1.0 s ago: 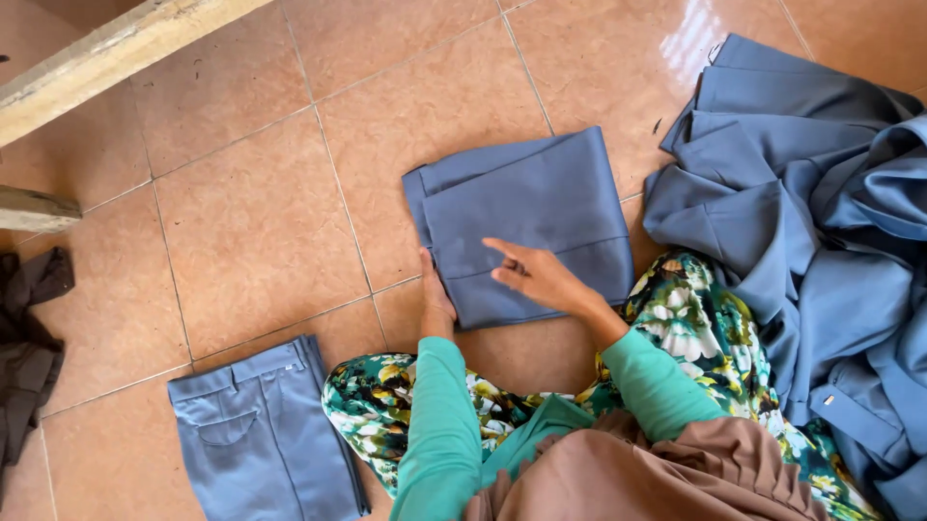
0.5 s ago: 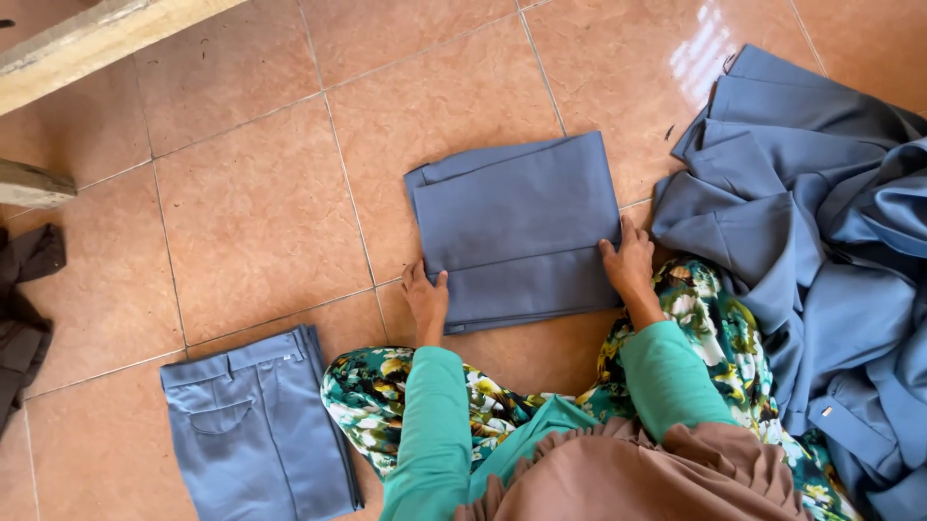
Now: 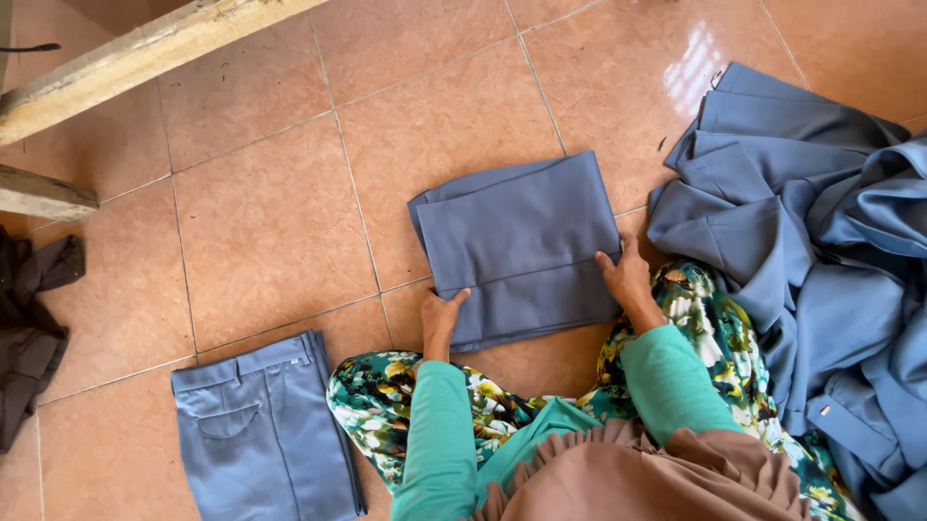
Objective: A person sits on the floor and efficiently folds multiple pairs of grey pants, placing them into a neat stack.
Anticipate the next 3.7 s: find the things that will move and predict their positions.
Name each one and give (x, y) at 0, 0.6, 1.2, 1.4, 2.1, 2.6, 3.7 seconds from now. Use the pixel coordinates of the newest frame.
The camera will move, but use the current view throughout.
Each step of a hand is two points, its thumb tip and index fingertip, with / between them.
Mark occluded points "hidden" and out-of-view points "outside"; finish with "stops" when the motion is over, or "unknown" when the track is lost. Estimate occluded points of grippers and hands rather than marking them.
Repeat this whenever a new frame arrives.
folded grey-blue pants: (519, 250) (500, 262) (515, 246) (514, 236) (520, 232) (520, 232) (527, 236)
left hand: (472, 292)/(442, 290) (424, 306)/(429, 298) (519, 258)/(512, 241) (465, 296)/(457, 279) (535, 281)/(523, 254) (530, 283)/(520, 251) (500, 301)/(470, 319)
right hand: (599, 253)/(620, 234) (570, 326)/(548, 279) (558, 283)/(580, 292) (562, 273)/(583, 276) (552, 223)/(560, 192) (588, 167)/(603, 138) (572, 287)/(585, 290)

